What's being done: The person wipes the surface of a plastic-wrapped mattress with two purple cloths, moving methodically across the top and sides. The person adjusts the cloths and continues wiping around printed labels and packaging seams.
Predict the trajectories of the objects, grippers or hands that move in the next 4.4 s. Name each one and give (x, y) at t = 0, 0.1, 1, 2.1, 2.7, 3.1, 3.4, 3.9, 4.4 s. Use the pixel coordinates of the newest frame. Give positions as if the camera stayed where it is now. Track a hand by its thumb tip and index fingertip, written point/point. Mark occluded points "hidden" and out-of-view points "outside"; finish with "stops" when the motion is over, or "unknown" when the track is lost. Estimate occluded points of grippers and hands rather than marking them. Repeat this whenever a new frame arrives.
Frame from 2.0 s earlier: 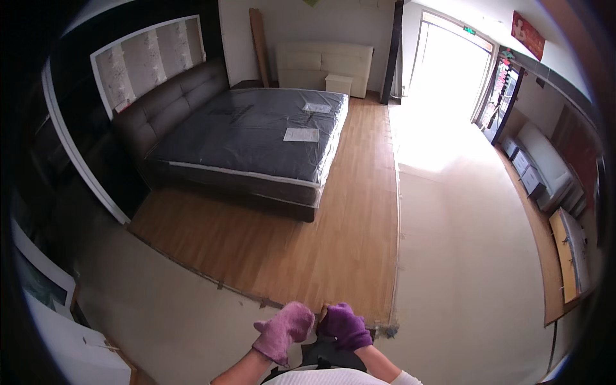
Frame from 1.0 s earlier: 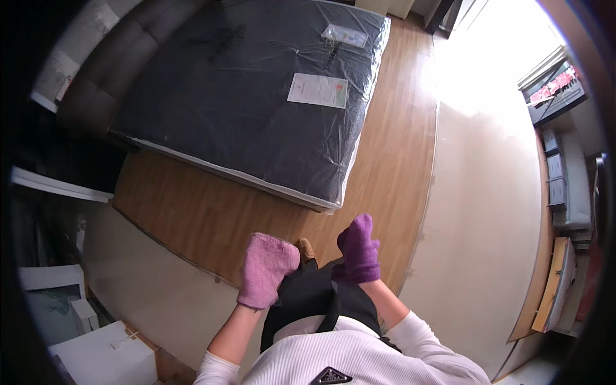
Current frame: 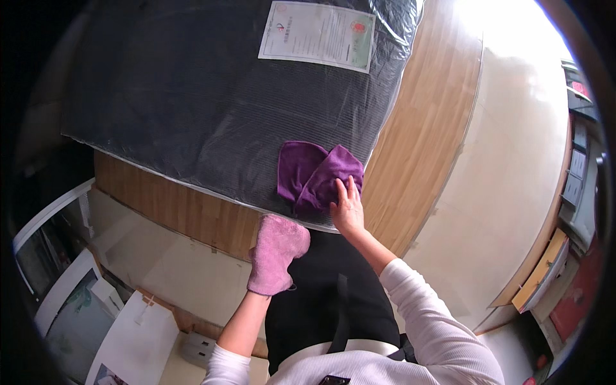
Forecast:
dark purple cloth: (318, 177) (318, 177) (272, 119) (240, 115) (242, 121) (258, 124) (249, 121) (325, 109) (251, 100)
pinkish purple cloth: (277, 251) (275, 245) (223, 190) (219, 162) (312, 169) (287, 181) (364, 146) (376, 153) (369, 154)
left hand: (264, 235)/(270, 225) (257, 229)/(271, 215) (209, 175)/(230, 163) (239, 156)/(239, 152) (266, 152)/(260, 119) (263, 166)/(275, 148) (263, 143)/(267, 118) (340, 135)/(354, 124) (256, 119)/(261, 101)
right hand: (333, 206)/(338, 180) (317, 206)/(324, 177) (271, 142)/(265, 127) (247, 155)/(248, 149) (300, 191)/(314, 165) (279, 198)/(273, 180) (348, 158)/(369, 150) (348, 151)/(375, 148) (352, 155)/(377, 153)

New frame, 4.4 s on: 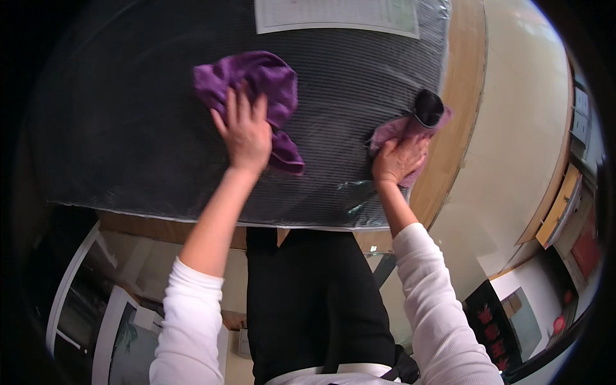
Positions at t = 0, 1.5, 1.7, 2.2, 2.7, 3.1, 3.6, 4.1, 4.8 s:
dark purple cloth: (252, 96) (183, 172) (153, 158) (213, 104) (154, 139) (254, 138) (146, 102) (154, 181) (157, 101)
pinkish purple cloth: (412, 133) (320, 159) (321, 160) (318, 160) (315, 159) (323, 158) (320, 162) (217, 183) (237, 78)
left hand: (266, 118)/(266, 93) (187, 192)/(190, 184) (171, 167)/(166, 151) (222, 122)/(230, 108) (175, 146)/(162, 131) (260, 170)/(274, 159) (162, 115)/(155, 97) (176, 205)/(165, 188) (180, 113)/(183, 92)
right hand: (392, 137)/(420, 130) (302, 183)/(315, 157) (302, 183)/(315, 157) (297, 184)/(310, 157) (294, 184)/(310, 157) (292, 184)/(306, 158) (299, 182)/(314, 157) (219, 208)/(208, 188) (223, 93)/(241, 66)

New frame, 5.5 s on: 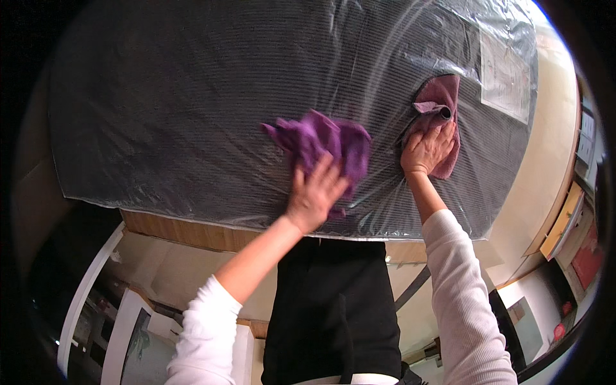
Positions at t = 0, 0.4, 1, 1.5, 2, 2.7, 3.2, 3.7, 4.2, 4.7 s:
dark purple cloth: (322, 152) (335, 70) (301, 183) (330, 91) (255, 181) (245, 88) (164, 73) (228, 123) (157, 106) (254, 163)
pinkish purple cloth: (434, 121) (433, 120) (428, 118) (433, 117) (363, 171) (327, 85) (330, 86) (330, 88) (324, 84) (324, 84)
left hand: (332, 191)/(342, 177) (341, 86)/(355, 66) (318, 210)/(322, 199) (341, 122)/(353, 102) (256, 214)/(264, 200) (268, 119)/(276, 95) (172, 88)/(164, 65) (242, 158)/(251, 136) (179, 128)/(166, 106) (255, 195)/(271, 184)
right hand: (418, 129)/(444, 114) (417, 128)/(444, 114) (409, 128)/(436, 112) (414, 126)/(437, 110) (339, 197)/(343, 184) (308, 103)/(335, 76) (313, 105)/(336, 76) (310, 110)/(337, 78) (305, 109)/(333, 77) (303, 106)/(330, 75)

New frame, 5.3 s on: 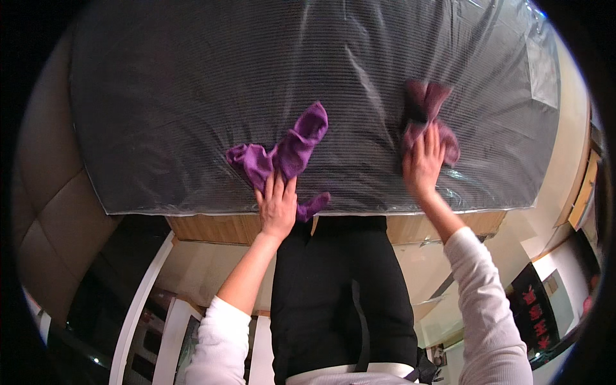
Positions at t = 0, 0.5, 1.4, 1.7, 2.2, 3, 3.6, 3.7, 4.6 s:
dark purple cloth: (279, 162) (262, 144) (241, 100) (277, 52) (179, 67) (191, 87) (250, 149) (220, 127) (186, 106)
pinkish purple cloth: (429, 125) (364, 92) (365, 55) (364, 54) (363, 57) (368, 55) (366, 60) (353, 75) (239, 71)
left hand: (296, 193)/(294, 169) (282, 174)/(275, 149) (253, 130)/(266, 111) (293, 83)/(314, 66) (203, 82)/(192, 59) (211, 114)/(201, 89) (250, 179)/(259, 162) (228, 160)/(226, 137) (205, 131)/(203, 107)
right hand: (409, 153)/(418, 130) (343, 109)/(358, 82) (343, 64)/(365, 38) (341, 67)/(364, 40) (338, 71)/(362, 45) (345, 64)/(366, 38) (343, 70)/(363, 46) (328, 94)/(343, 70) (232, 81)/(233, 50)

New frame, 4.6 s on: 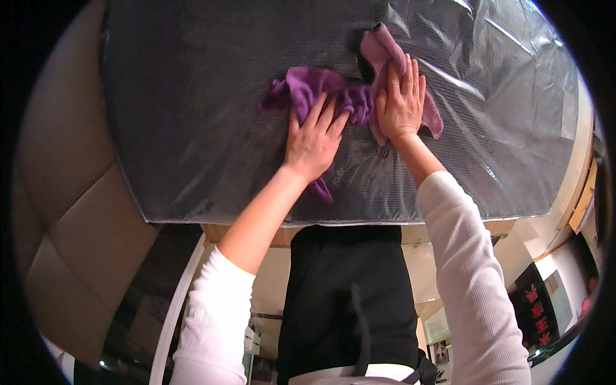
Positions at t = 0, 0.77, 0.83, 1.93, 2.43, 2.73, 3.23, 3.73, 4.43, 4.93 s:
dark purple cloth: (316, 101) (303, 81) (324, 65) (249, 61) (200, 119) (183, 77) (140, 118) (134, 91) (180, 130) (180, 160)
pinkish purple cloth: (395, 83) (396, 83) (395, 81) (401, 81) (326, 97) stops
left hand: (339, 135)/(346, 109) (343, 121)/(350, 93) (350, 106)/(362, 81) (270, 82)/(263, 52) (226, 152)/(219, 123) (203, 97)/(197, 69) (166, 135)/(153, 117) (134, 95)/(120, 87) (217, 153)/(198, 125) (187, 173)/(178, 155)
right hand: (381, 89)/(391, 59) (378, 90)/(389, 60) (378, 91)/(388, 60) (387, 88)/(397, 58) (316, 112)/(314, 80) (310, 113)/(309, 79) unknown

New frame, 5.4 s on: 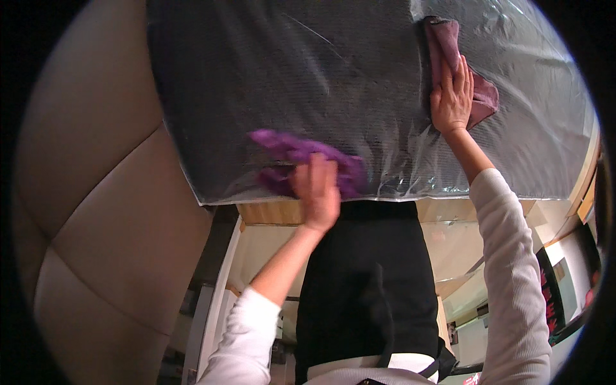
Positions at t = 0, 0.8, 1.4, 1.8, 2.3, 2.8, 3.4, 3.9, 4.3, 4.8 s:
dark purple cloth: (308, 164) (259, 126) (359, 98) (401, 132) (323, 33) (240, 21) (243, 4) (243, 5) (240, 15) (240, 50)
pinkish purple cloth: (456, 73) (418, 111) (483, 81) (459, 152) (452, 60) (370, 28) (354, 94) (344, 123) (341, 97) outside
left hand: (332, 180)/(331, 160) (258, 132)/(235, 118) (372, 120)/(379, 88) (419, 153)/(432, 134) (285, 19)/outside (217, 19)/(192, 3) (228, 12)/outside (225, 9)/outside (218, 31)/(194, 13) (245, 71)/(218, 51)
right hand: (436, 85)/(445, 53) (404, 145)/(399, 126) (473, 100)/(472, 79) (443, 183)/(438, 165) (433, 75)/(431, 44) (347, 53)/(329, 28) (344, 133)/(327, 118) (334, 162)/(319, 148) (370, 123)/(331, 114) (422, 20)/outside

